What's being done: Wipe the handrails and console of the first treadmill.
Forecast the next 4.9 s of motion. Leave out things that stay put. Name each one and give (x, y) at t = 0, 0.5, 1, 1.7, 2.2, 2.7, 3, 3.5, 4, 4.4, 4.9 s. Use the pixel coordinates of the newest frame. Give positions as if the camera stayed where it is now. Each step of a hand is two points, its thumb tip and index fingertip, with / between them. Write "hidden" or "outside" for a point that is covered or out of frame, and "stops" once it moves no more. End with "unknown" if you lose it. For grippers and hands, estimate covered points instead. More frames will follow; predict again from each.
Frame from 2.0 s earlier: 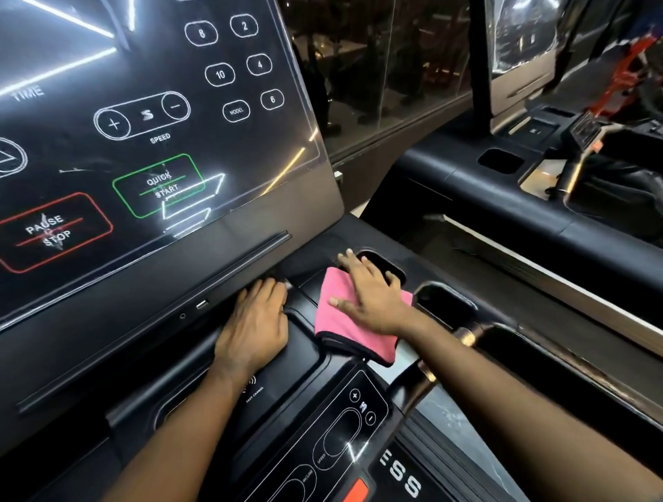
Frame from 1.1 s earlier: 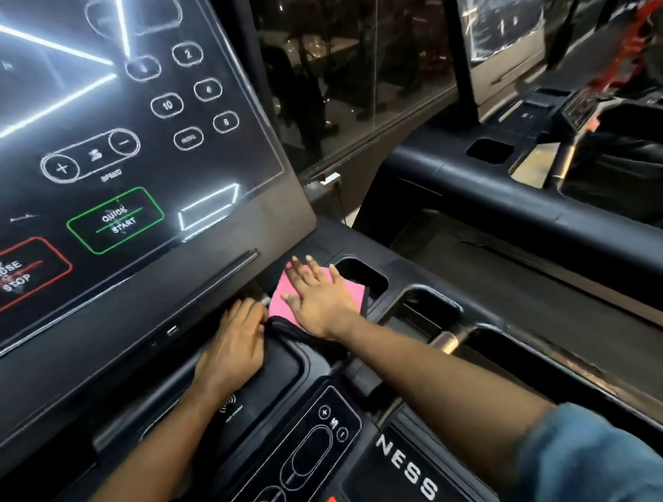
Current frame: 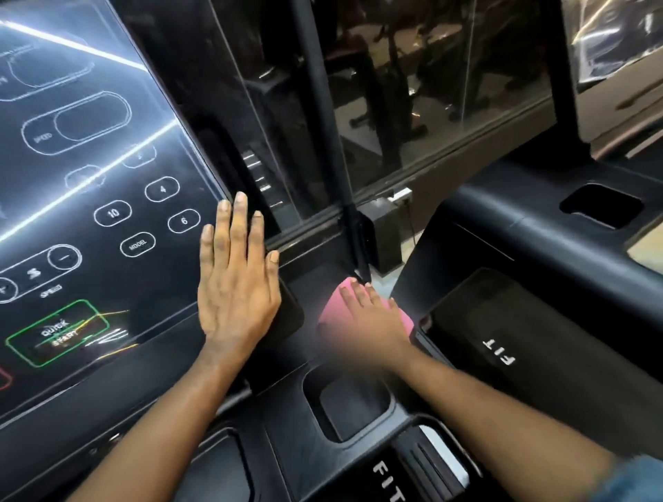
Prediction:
pink cloth with black trim: (363, 314) (351, 300) (349, 310) (338, 277) (337, 278) (346, 280) (348, 319) (340, 285) (340, 267) (370, 287) (358, 293)
right hand: (331, 318)/(345, 284) (327, 307)/(325, 279) (325, 322)/(315, 297) (314, 272)/(316, 255) (325, 273)/(327, 254) (337, 275)/(339, 259) (319, 333)/(312, 304) (320, 286)/(319, 266) (331, 262)/(335, 253) (357, 270)/(352, 287) (349, 299)/(346, 276)

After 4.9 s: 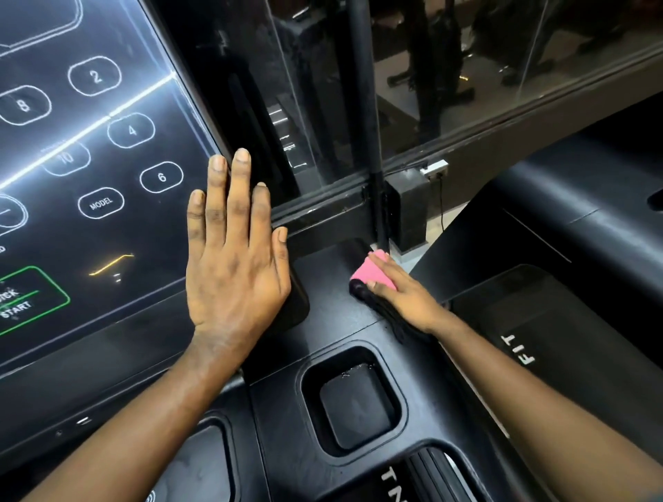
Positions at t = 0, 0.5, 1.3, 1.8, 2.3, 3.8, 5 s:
pink cloth with black trim: (377, 279) (324, 322) (301, 346) (289, 460) (288, 445) (370, 302) (381, 444)
left hand: (271, 221)/(249, 178) (270, 221)/(249, 177) (275, 229)/(254, 183) (199, 317)/(188, 256) (215, 313)/(191, 252) (219, 315)/(196, 251) (222, 320)/(195, 253)
right hand: (367, 286)/(365, 258) (286, 349)/(277, 313) (256, 357)/(259, 331) (239, 473)/(249, 408) (247, 454)/(262, 395) (332, 293)/(344, 267) (350, 455)/(363, 399)

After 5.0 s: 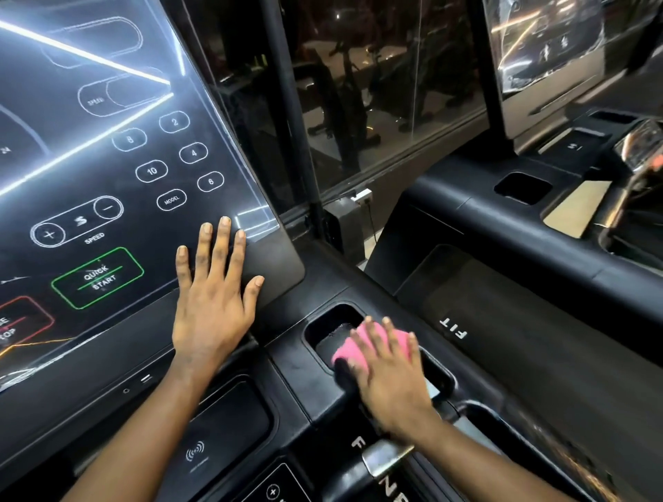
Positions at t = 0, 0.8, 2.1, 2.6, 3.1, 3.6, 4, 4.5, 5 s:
pink cloth with black trim: (371, 351) (364, 289) (335, 264) (392, 305) (332, 361) (313, 338) (320, 321) (318, 331) (313, 334)
left hand: (255, 275)/(233, 231) (264, 278)/(233, 232) (297, 239)/(277, 235) (303, 243)/(277, 237) (301, 250)/(277, 237) (300, 246)/(277, 238) (296, 243)/(276, 241) (302, 239)/(276, 232) (306, 239)/(272, 232)
right hand: (354, 358)/(353, 331) (340, 277)/(352, 258) (307, 258)/(313, 242) (373, 282)/(377, 279) (304, 343)/(318, 339) (287, 335)/(317, 337) (284, 325)/(339, 315) (287, 318)/(342, 318) (294, 352)/(323, 331)

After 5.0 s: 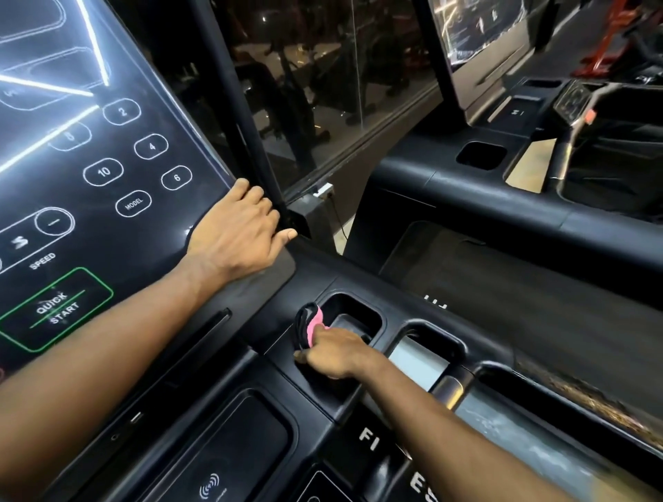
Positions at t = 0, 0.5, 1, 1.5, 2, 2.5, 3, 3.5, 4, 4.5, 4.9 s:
pink cloth with black trim: (313, 329) (322, 310) (350, 350) (321, 340) (347, 353) (362, 303) (365, 301) (370, 304) (352, 310) (351, 317) (345, 317)
right hand: (297, 352)/(321, 325) (291, 324)/(336, 303) (341, 372)/(349, 349) (303, 353)/(317, 348) (348, 364)/(347, 348) (361, 338)/(358, 326) (352, 328)/(362, 305) (356, 328)/(362, 309) (321, 337)/(326, 312) (299, 331)/(337, 343) (293, 333)/(333, 352)

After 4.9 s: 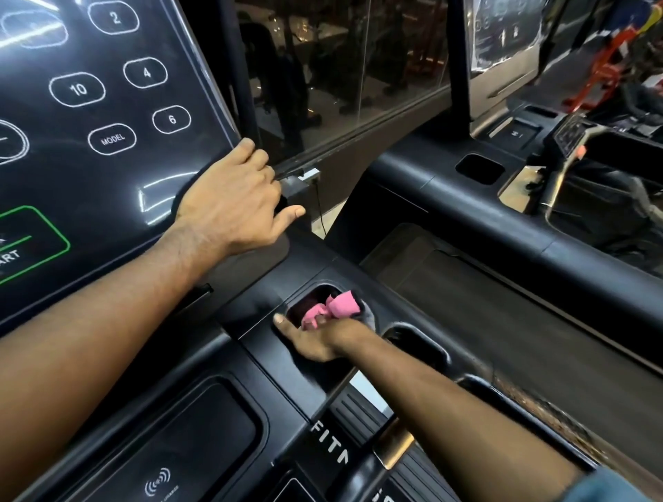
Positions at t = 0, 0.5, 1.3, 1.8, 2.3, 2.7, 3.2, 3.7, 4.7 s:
pink cloth with black trim: (331, 311) (332, 309) (348, 269) (307, 318) (295, 337) (394, 310) (374, 299) (373, 291) (288, 215)
left hand: (304, 211)/(255, 194) (305, 207)/(252, 195) (307, 204)/(255, 189) (309, 205)/(252, 197) (306, 204)/(250, 193) (307, 204)/(250, 197) (304, 204)/(254, 196) (299, 199)/(254, 194) (284, 186)/(265, 201)
right hand: (275, 320)/(312, 346) (277, 307)/(310, 315) (348, 251)/(353, 246) (266, 333)/(304, 344) (284, 362)/(270, 323) (417, 325)/(401, 301) (329, 308)/(338, 277) (351, 293)/(347, 270) (280, 210)/(280, 213)

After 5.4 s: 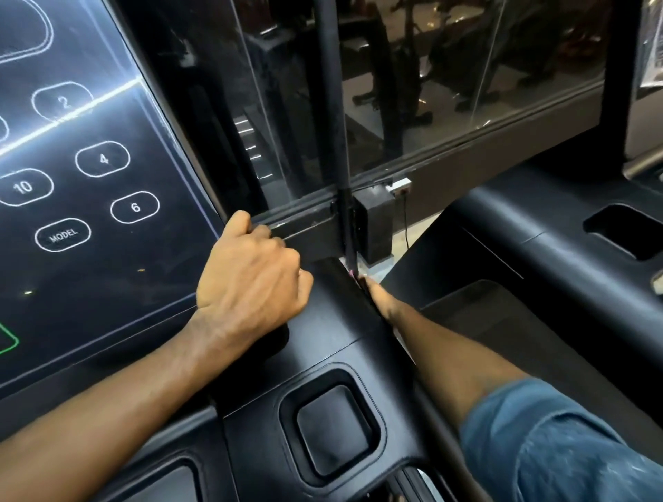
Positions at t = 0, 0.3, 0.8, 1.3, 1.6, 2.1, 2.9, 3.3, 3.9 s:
pink cloth with black trim: (359, 283) (371, 300) (414, 413) (435, 416) outside outside outside outside outside
left hand: (291, 258)/(257, 283) (294, 257)/(264, 283) (334, 286)/(317, 308) (410, 438)/(404, 395) (419, 467)/(419, 403) (403, 440)/(415, 401) (419, 468)/(443, 431) stops
right hand: (354, 274)/(342, 291) (365, 295)/(363, 301) (385, 427)/(388, 374) (415, 427)/(418, 381) outside/(477, 447) outside/(477, 472) outside outside outside

